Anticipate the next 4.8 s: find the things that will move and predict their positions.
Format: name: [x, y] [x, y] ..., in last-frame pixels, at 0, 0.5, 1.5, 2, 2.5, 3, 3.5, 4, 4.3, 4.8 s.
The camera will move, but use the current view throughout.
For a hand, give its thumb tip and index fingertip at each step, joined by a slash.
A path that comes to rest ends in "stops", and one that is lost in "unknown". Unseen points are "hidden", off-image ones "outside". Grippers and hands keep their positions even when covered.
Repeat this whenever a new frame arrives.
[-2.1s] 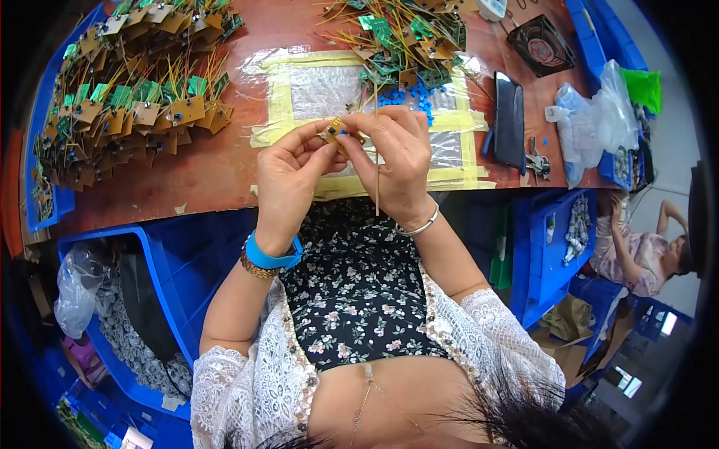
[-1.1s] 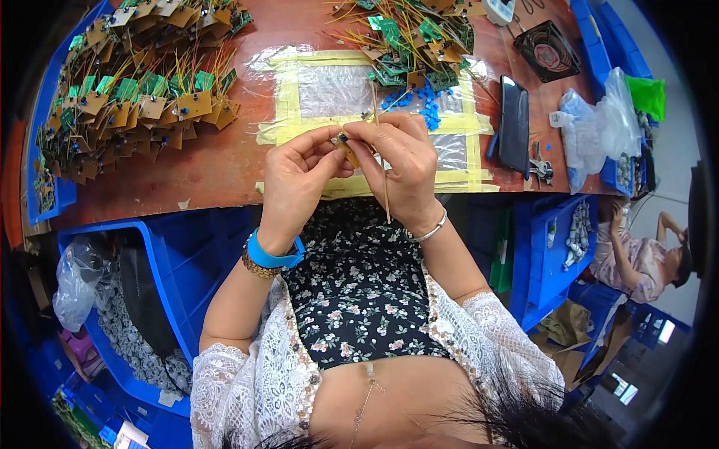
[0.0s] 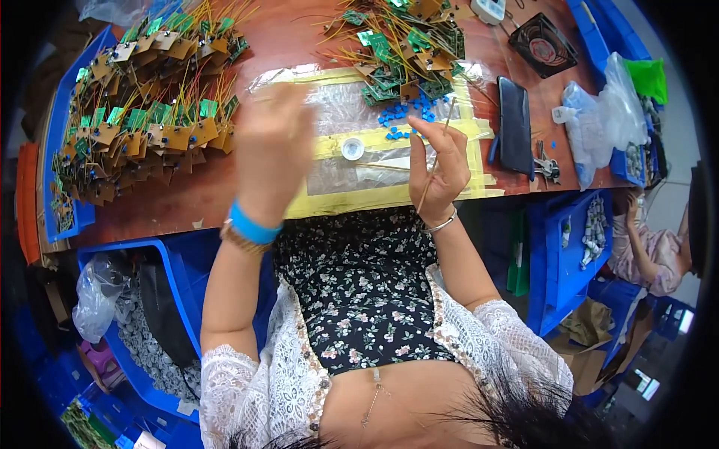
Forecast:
thin wooden stick: [436, 155] [426, 172] [395, 171] [382, 175] [377, 179] [397, 142] [396, 160] [370, 171] stops
wired brown and green circuit board: hidden [333, 69] [291, 132] [326, 147] [333, 148] [324, 147] [330, 152] [334, 160] stops
wired brown and green circuit board: hidden [342, 101] [329, 115] stops
small blue plastic cap: hidden hidden hidden hidden hidden [376, 120] [355, 134] [331, 152] stops
left hand: [308, 109]/[309, 90] [318, 108]/[334, 86] [277, 127]/[280, 113] [323, 157]/[316, 133] [327, 158]/[321, 134] [320, 159]/[313, 135] [326, 160]/[321, 135] [334, 164]/[332, 140] [336, 165]/[336, 142] [330, 159]/[334, 142]
right hand: [417, 135]/[418, 121] [410, 136]/[413, 121] [386, 151]/[369, 158] [385, 157]/[349, 163] [352, 166]/[344, 165] [385, 124]/[380, 114] [370, 139]/[368, 132] [346, 155]/[344, 147] stops

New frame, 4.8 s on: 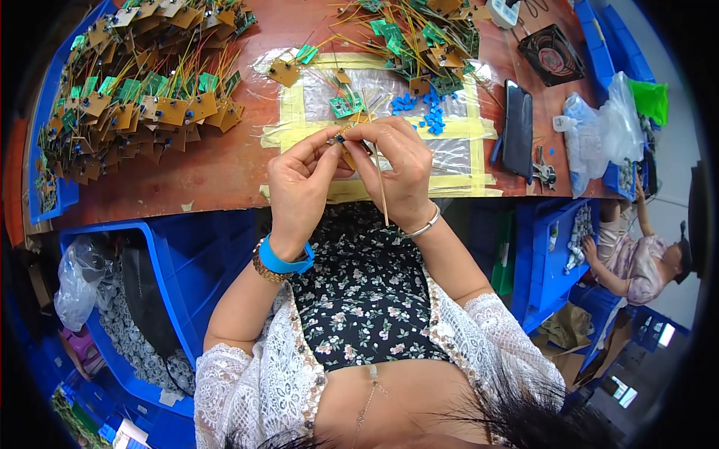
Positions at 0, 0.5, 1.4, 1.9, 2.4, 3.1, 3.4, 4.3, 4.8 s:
thin wooden stick: [379, 161] [399, 153] [407, 166] [408, 164] [407, 164] [391, 166] [386, 170] [406, 118] [404, 145]
wired brown and green circuit board: [345, 150] [194, 106] [205, 106] stops
wired brown and green circuit board: [284, 73] [284, 73] [299, 81] [275, 98] [242, 104] [342, 132] [342, 129] [342, 78] [350, 115]
left hand: [340, 144]/[345, 127] [171, 105]/[172, 92] [288, 82]/[276, 76] [274, 87]/[269, 79] [232, 109]/[219, 87] [335, 143]/[332, 115] [334, 140]/[331, 113] [334, 84]/[336, 70] [349, 126]/[351, 100]
right hand: [355, 142]/[356, 135] [372, 135]/[376, 122] [411, 156]/[382, 134] [412, 143]/[383, 152] [406, 142]/[381, 151] [395, 149]/[361, 153] [370, 155]/[361, 154] [391, 122]/[392, 110] [375, 128]/[376, 119]

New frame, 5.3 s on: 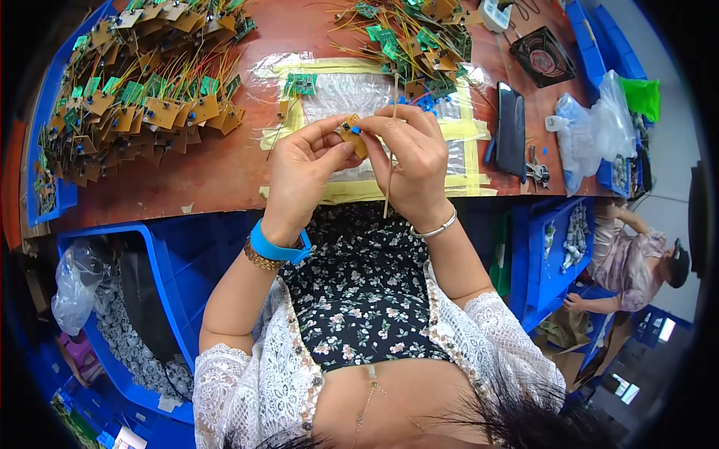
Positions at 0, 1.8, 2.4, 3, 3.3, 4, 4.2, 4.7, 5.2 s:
thin wooden stick: [392, 146] [404, 173] hidden hidden hidden hidden hidden hidden hidden
wired brown and green circuit board: [352, 135] [203, 112] hidden hidden hidden hidden hidden hidden hidden
left hand: [353, 142]/[354, 116] [313, 75]/[285, 83] [345, 148]/[330, 161] [472, 319]/[494, 321] [472, 354]/[515, 341] [506, 358]/[537, 340] [544, 355]/[570, 332] [571, 301]/[578, 283] [585, 260]/[588, 254]
right hand: [368, 134]/[367, 124] [386, 143]/[386, 129] [365, 147]/[373, 129] [362, 136]/[375, 122] [354, 153]/[362, 137] [354, 155]/[362, 139] [344, 165]/[352, 145] [343, 165]/[349, 134] [350, 165]/[362, 121]

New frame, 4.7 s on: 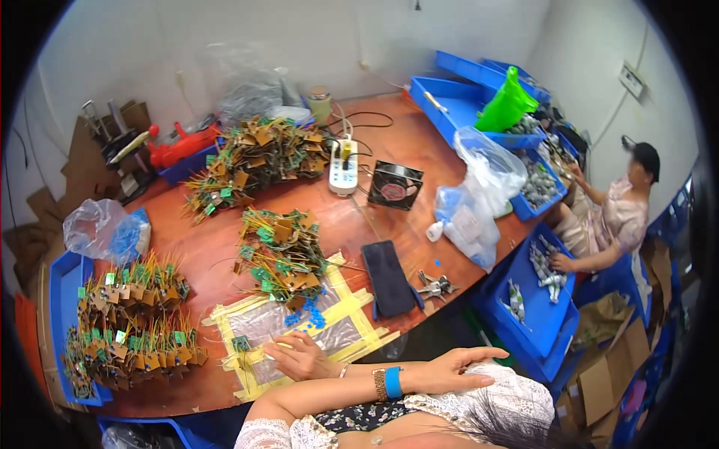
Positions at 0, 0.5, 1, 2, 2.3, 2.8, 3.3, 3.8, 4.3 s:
wired brown and green circuit board: [240, 346] [240, 346] [240, 346] [240, 346] [240, 346] [247, 340] [192, 326] [219, 330] [226, 343]
left hand: [493, 380]/[508, 353] [478, 350]/[496, 332] [479, 371]/[487, 361] unknown
right hand: [279, 365]/[269, 349] [285, 363]/[272, 339] [283, 355]/[273, 333] [280, 354]/[271, 332] [283, 352]/[274, 332] [282, 351]/[274, 330] [275, 351]/[269, 331] [277, 353]/[269, 334] [270, 354]/[263, 335]

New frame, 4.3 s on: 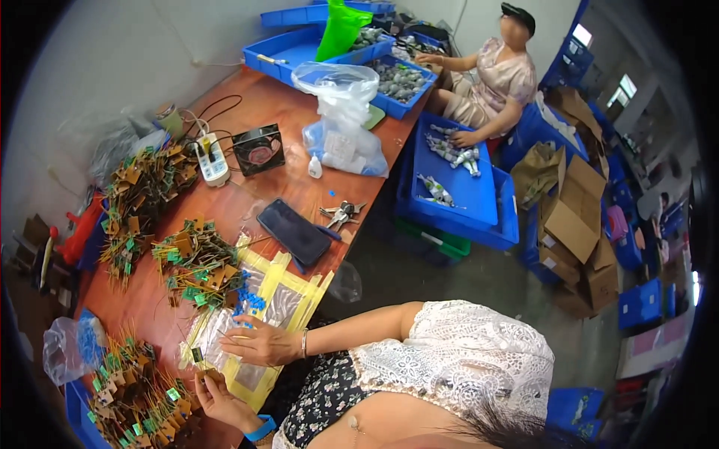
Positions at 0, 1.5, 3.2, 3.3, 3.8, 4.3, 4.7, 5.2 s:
wired brown and green circuit board: [209, 373] [233, 372] [212, 367] [221, 345] [213, 396] [209, 366] [220, 367] [212, 371]
left hand: [208, 376]/[198, 369] [227, 382]/[233, 376] [212, 378]/[211, 365] [215, 365]/[215, 352] [217, 403]/[209, 393] [204, 374]/[202, 363] [217, 375]/[221, 363] [210, 380]/[209, 366]
right hand: [245, 358]/[227, 345] [245, 354]/[227, 341] [249, 359]/[231, 344] [249, 360]/[231, 345] [253, 363]/[235, 350] [252, 363]/[236, 347] [230, 366]/[215, 352] [208, 357]/[201, 350]

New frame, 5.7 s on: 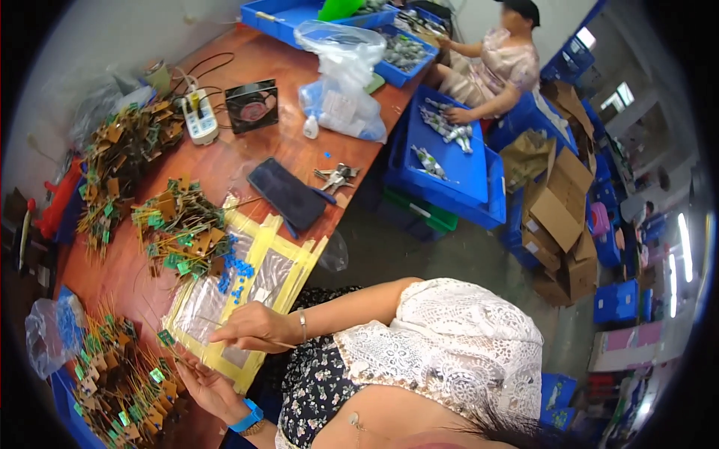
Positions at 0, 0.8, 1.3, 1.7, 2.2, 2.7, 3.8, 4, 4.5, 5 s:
thin wooden stick: [242, 332] [260, 312] [253, 327] [244, 327] [251, 299] [254, 286] [247, 289] [247, 291] [251, 338] [241, 322]
wired brown and green circuit board: [180, 356] [202, 341] [220, 333] [223, 331] [210, 341] [211, 341] [214, 341] [214, 342] [222, 329] [228, 333]
small blue plastic cap: hidden hidden hidden hidden hidden [226, 289] [230, 293] [229, 295] [225, 313] [220, 334]
left hand: [182, 366]/[176, 349] [206, 347]/[191, 339] [225, 341]/[208, 330] [228, 339]/[211, 327] [219, 347]/[202, 336] [217, 350]/[201, 339] [219, 349]/[203, 338] [219, 349]/[204, 339] [230, 336]/[213, 323] [232, 335]/[219, 320]
right hand: [240, 345]/[219, 337] [238, 313]/[247, 322] [233, 324]/[238, 335] [226, 325]/[231, 333] [236, 304]/[225, 302] [239, 282]/[225, 283] [238, 292]/[227, 288] [238, 294]/[228, 290] [230, 332]/[219, 333] [228, 326]/[218, 324]

